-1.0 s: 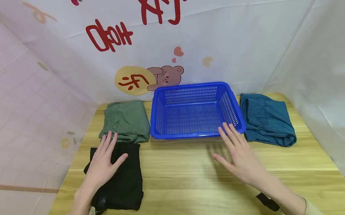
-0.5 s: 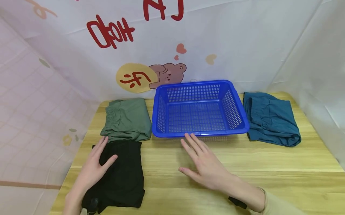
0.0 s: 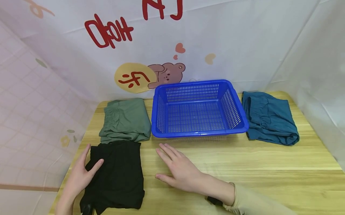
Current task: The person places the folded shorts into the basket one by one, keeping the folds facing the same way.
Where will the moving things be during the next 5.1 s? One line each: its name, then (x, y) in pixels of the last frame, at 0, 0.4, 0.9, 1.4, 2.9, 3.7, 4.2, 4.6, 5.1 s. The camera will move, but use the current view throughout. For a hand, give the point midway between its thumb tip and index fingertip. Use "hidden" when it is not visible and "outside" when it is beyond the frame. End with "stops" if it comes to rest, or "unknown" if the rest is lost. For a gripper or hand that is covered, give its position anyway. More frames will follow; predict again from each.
black folded shorts: (115, 174) (115, 174) (117, 175) (123, 175) (181, 173) (202, 169) stops
left hand: (94, 151) (94, 154) (97, 157) (104, 159) (155, 158) (179, 152) (182, 152) (185, 156) (183, 155)
right hand: (156, 163) (142, 162) (139, 161) (140, 163) (190, 153) (211, 150) (210, 151) (208, 154) (213, 152)

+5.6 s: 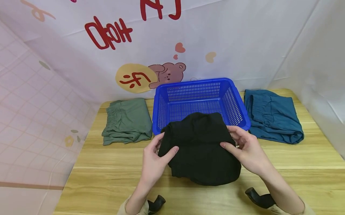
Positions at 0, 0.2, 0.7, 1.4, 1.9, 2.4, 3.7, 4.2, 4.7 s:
black folded shorts: (199, 148) (199, 146) (199, 132) (197, 94) (191, 78) (188, 92) (198, 112) (197, 116) (198, 116)
left hand: (175, 141) (174, 140) (172, 126) (167, 88) (162, 72) (165, 81) (180, 101) (177, 118) (182, 110)
right hand: (222, 138) (222, 136) (223, 120) (220, 81) (213, 68) (204, 79) (209, 98) (209, 105) (211, 108)

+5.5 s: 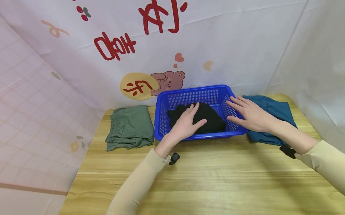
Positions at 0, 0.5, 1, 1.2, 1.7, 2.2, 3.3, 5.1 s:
teal folded shorts: (272, 117) (272, 117) (272, 117) (272, 117) (272, 117) (272, 117) (274, 129) (283, 156)
left hand: (203, 111) (226, 116) (250, 123) (259, 126) (279, 139) (270, 132) (264, 138) unknown
right hand: (228, 110) (251, 114) (273, 119) (279, 121) (294, 122) (291, 126) (289, 140) (295, 146)

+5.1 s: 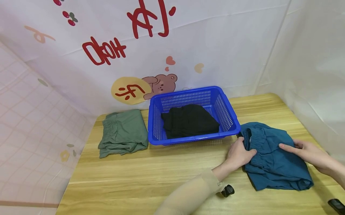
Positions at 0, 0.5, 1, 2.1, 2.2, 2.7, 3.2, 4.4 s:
teal folded shorts: (272, 155) (268, 161) (252, 166) (212, 171) (207, 171) (206, 171) (208, 171) (209, 147)

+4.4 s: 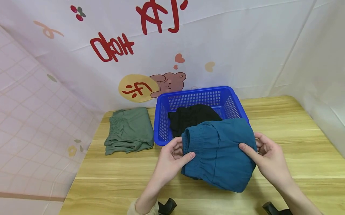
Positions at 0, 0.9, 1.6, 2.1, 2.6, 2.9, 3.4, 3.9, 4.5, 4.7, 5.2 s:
teal folded shorts: (219, 153) (208, 132) (199, 102) (197, 107) (197, 113) (197, 116) (197, 119) stops
left hand: (193, 148) (178, 128) (170, 97) (173, 98) (177, 104) (178, 108) (180, 110) (180, 114) (178, 110) (178, 111) unknown
right hand: (242, 143) (233, 118) (219, 84) (215, 86) (212, 95) (210, 99) (211, 109) (210, 112) (207, 107) (206, 110) (202, 122)

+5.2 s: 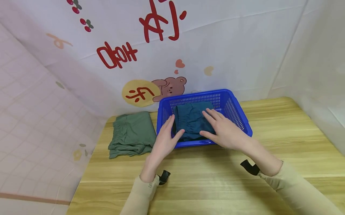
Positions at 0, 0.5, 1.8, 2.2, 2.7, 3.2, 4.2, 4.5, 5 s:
sage green folded shorts: (133, 134) (133, 134) (133, 134) (133, 134) (133, 134) (133, 134) (133, 133) (133, 134) (132, 143)
right hand: (202, 122) (198, 130) (178, 144) (170, 148) (153, 158) (140, 163) (143, 146) (144, 150) (143, 154)

